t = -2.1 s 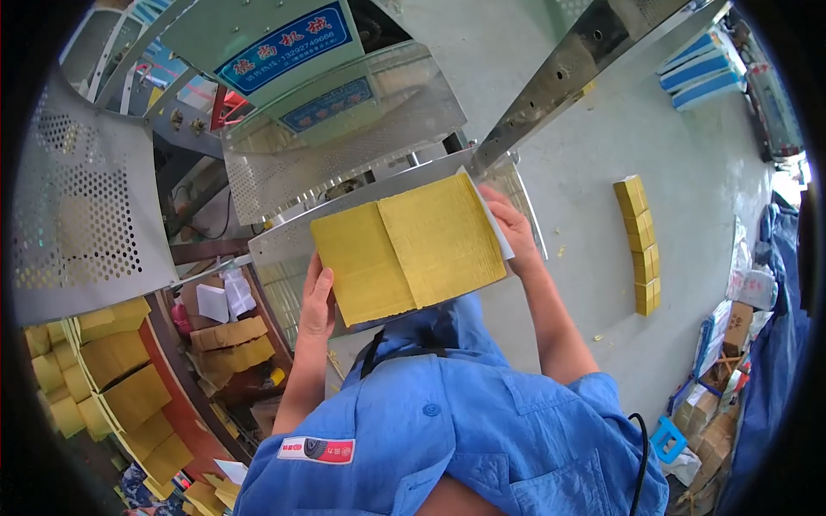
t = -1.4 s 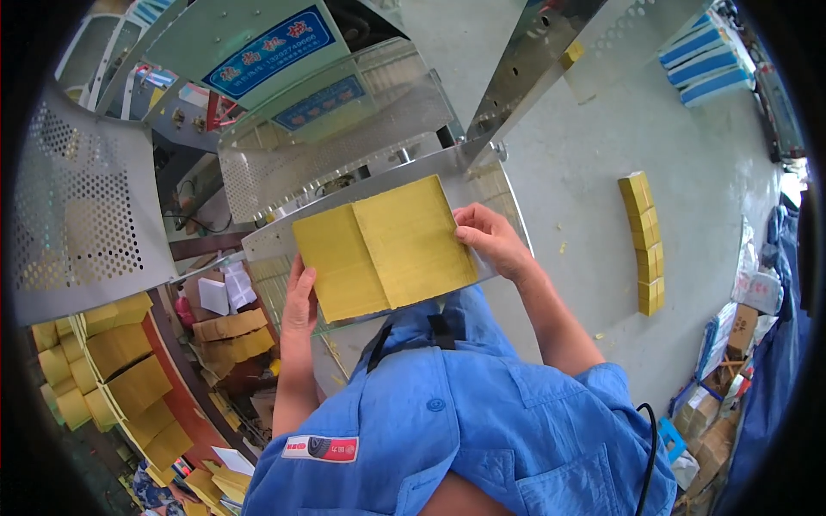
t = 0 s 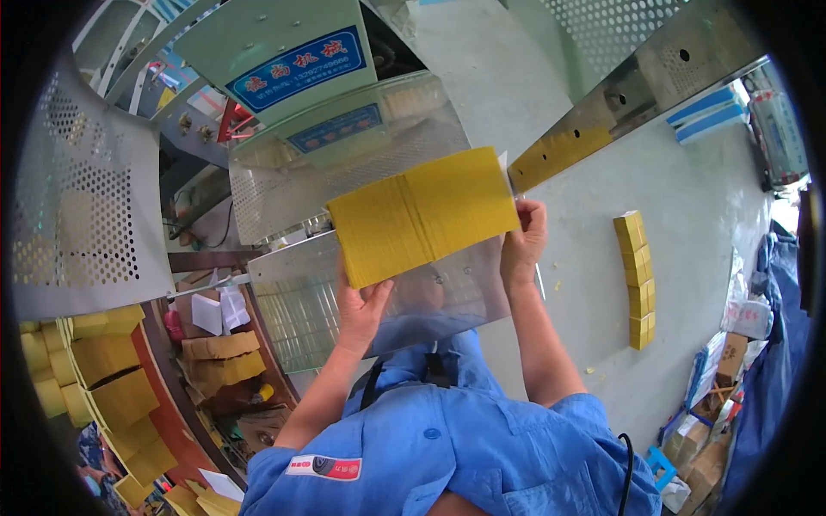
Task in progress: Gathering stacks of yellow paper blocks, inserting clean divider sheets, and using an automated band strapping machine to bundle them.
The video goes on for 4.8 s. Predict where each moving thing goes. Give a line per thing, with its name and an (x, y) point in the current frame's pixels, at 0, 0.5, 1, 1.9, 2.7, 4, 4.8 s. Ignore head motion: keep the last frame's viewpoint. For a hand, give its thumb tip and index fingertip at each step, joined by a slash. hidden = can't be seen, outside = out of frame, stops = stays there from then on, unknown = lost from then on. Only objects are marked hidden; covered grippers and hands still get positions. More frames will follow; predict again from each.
yellow paper stack: (423, 215) (417, 217) (413, 218) (407, 264) (406, 261) (393, 200) (398, 200)
left hand: (390, 284)/(363, 250) (396, 280)/(367, 256) (389, 278)/(366, 260) (334, 273)/(345, 267) (326, 268)/(347, 250) (331, 219)/(332, 197) (340, 220)/(349, 206)
right hand: (509, 212)/(511, 209) (400, 265)/(407, 183) (503, 260)/(507, 216) (471, 238)/(473, 227) (483, 237)/(467, 223) (462, 174)/(448, 164) (464, 173)/(446, 172)

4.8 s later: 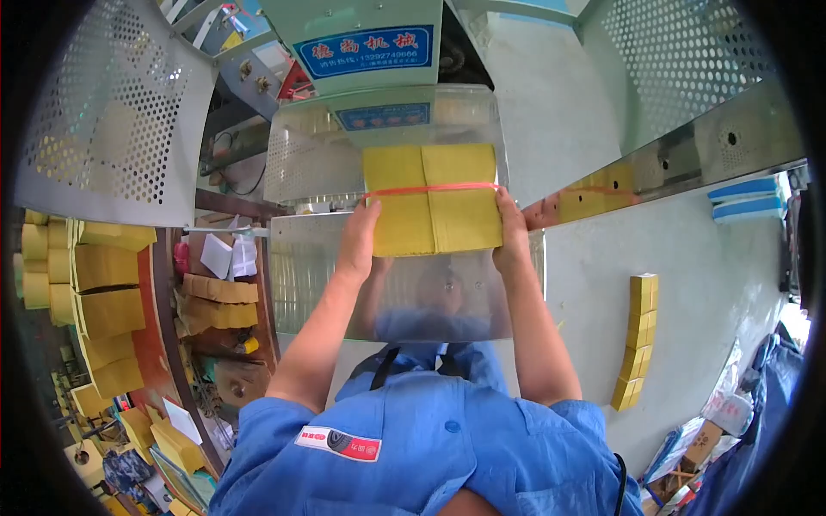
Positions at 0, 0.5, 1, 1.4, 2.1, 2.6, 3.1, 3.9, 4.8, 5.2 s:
yellow paper stack: (432, 200) (437, 197) (417, 219) (422, 236) (630, 447) (642, 462) (635, 444) (614, 418) (704, 449) hidden
left hand: (373, 203)/(385, 193) (382, 198)/(390, 185) (316, 227)/(332, 222) (349, 218)/(372, 211) (642, 409)/(637, 409) (658, 432)/(646, 436) (641, 430)/(635, 425) (615, 411)/(615, 402) (695, 449)/(693, 447) (627, 493)/(629, 486)
right hand: (503, 192)/(485, 187) (506, 194)/(489, 184) (496, 214)/(489, 209) (487, 226)/(469, 218) (625, 466)/(626, 451) (628, 483)/(628, 474) (627, 456)/(624, 452) (606, 423)/(605, 426) (697, 462)/(702, 453) (681, 471)/(680, 467)

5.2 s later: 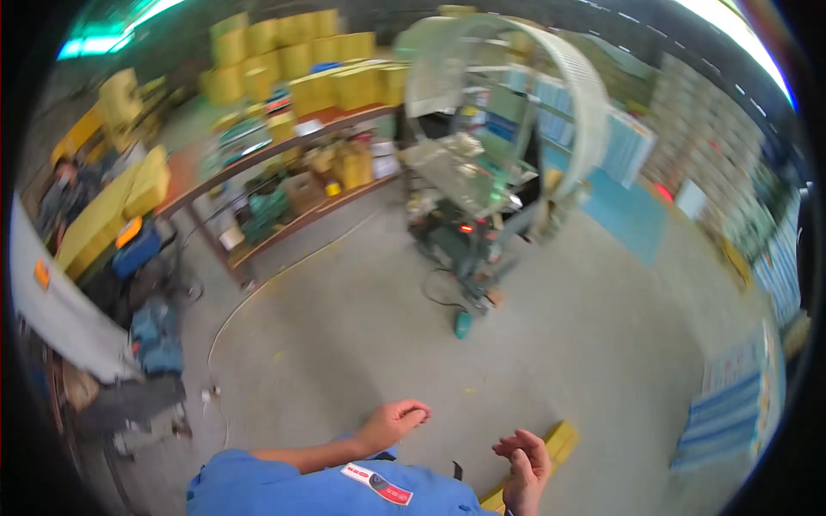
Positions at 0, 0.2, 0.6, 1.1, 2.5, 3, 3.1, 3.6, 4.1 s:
left hand: (420, 415)/(428, 415) (330, 355)/(338, 356) (302, 268)/(309, 270) (313, 173)/(317, 175) (310, 130)/(309, 135) (310, 130)/(310, 134) stops
right hand: (515, 453)/(517, 434) (400, 346)/(393, 334) (336, 247)/(329, 245) (347, 153)/(343, 155) (318, 133)/(317, 130) stops

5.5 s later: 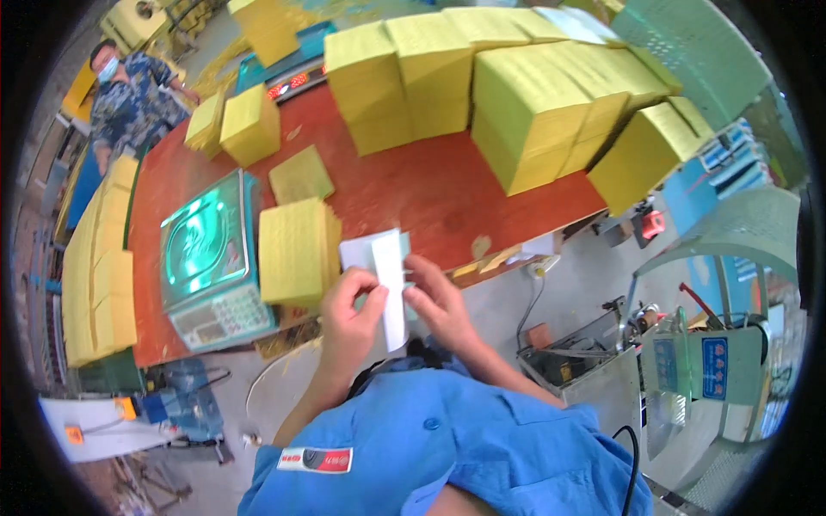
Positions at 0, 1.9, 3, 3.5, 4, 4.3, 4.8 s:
yellow paper stack: (524, 124) (524, 124) (522, 166) (490, 223) (475, 204) (463, 207) (452, 211)
white divider sheet: (388, 286) (524, 90) (541, 133) (538, 187) (462, 160) (426, 153) (370, 203)
white divider sheet: (399, 284) (574, 169) (527, 216) (525, 241) (516, 249) (527, 249) (527, 242)
left hand: (381, 288)/(376, 292) (485, 62)/(483, 61) (537, 116)/(537, 98) (542, 181)/(556, 152) (471, 166)/(465, 129) (434, 164)/(427, 127) (401, 172)/(405, 147)
right hand: (407, 293)/(409, 259) (599, 177)/(597, 179) (554, 218)/(555, 223) (522, 256)/(516, 256) (529, 262)/(519, 255) (525, 249)/(509, 235) (526, 243)/(516, 234)

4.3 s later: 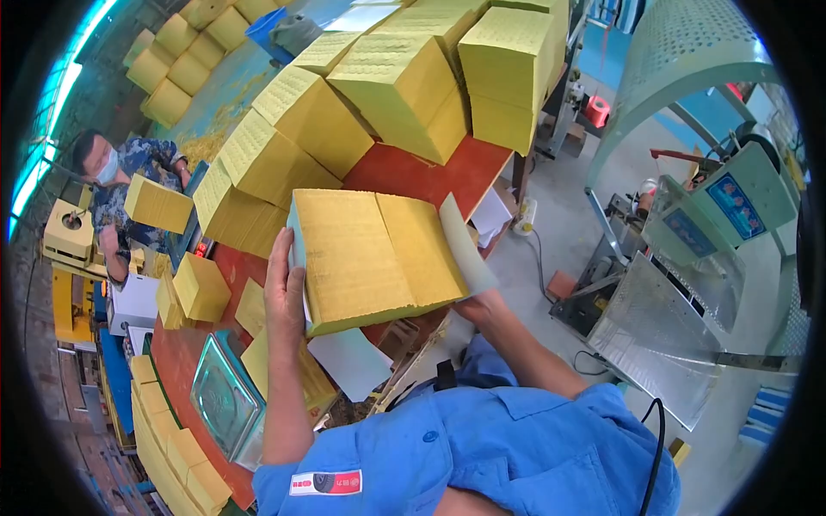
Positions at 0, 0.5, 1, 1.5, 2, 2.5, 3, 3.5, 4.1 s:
yellow paper stack: (377, 258) (369, 269) (571, 327) (662, 360) (649, 353) (655, 357) (660, 360) (661, 360) (687, 350)
white divider sheet: (297, 255) (290, 316) (493, 362) (628, 357) hidden hidden hidden hidden hidden
white divider sheet: (465, 248) (454, 246) (657, 341) (700, 384) (675, 386) (681, 395) (686, 405) hidden hidden
left hand: (302, 264)/(290, 230) (292, 282)/(292, 252) (531, 321)/(528, 278) (644, 349)/(648, 319) (637, 332)/(634, 322) (653, 339)/(647, 322) (648, 338)/(645, 321) (652, 341)/(647, 324) (655, 367)/(672, 328)
right hand: (459, 251)/(440, 247) (449, 251)/(440, 246) (649, 340)/(641, 331) (693, 384)/(692, 375) (676, 385)/(681, 367) (681, 382)/(683, 371) (703, 380)/(691, 371) (701, 380)/(693, 367) (713, 384)/(717, 366)

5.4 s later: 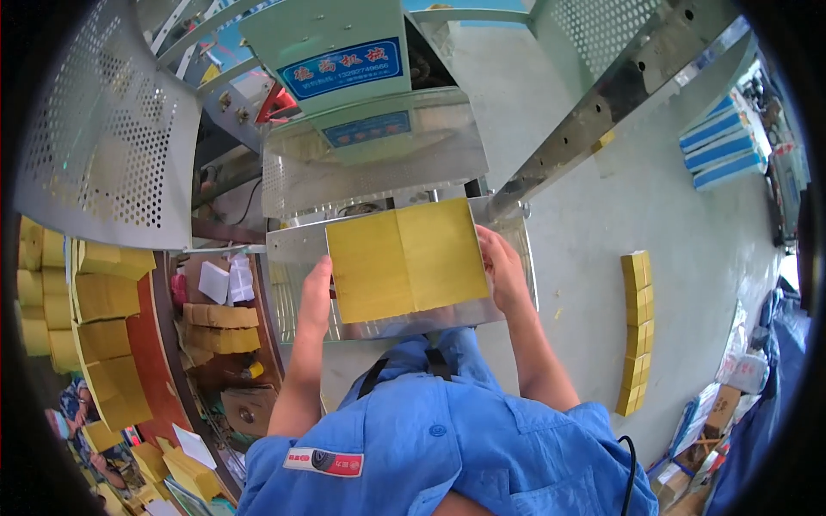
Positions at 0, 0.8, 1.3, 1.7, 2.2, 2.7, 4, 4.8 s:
yellow paper stack: (407, 261) (407, 262) (426, 219) (422, 201) (420, 199) (420, 199) (415, 245) (426, 261)
left hand: (322, 257)/(346, 259) (325, 264)/(343, 255) (354, 219)/(369, 206) (351, 202)/(369, 189) (353, 202)/(364, 190) (356, 205)/(369, 194) (355, 264)/(363, 251) (363, 271)/(360, 263)
right hand: (487, 240)/(472, 233) (480, 247)/(468, 231) (496, 213)/(483, 192) (489, 201)/(476, 177) (493, 193)/(476, 175) (492, 191)/(475, 176) (485, 223)/(462, 210) (494, 238)/(490, 226)

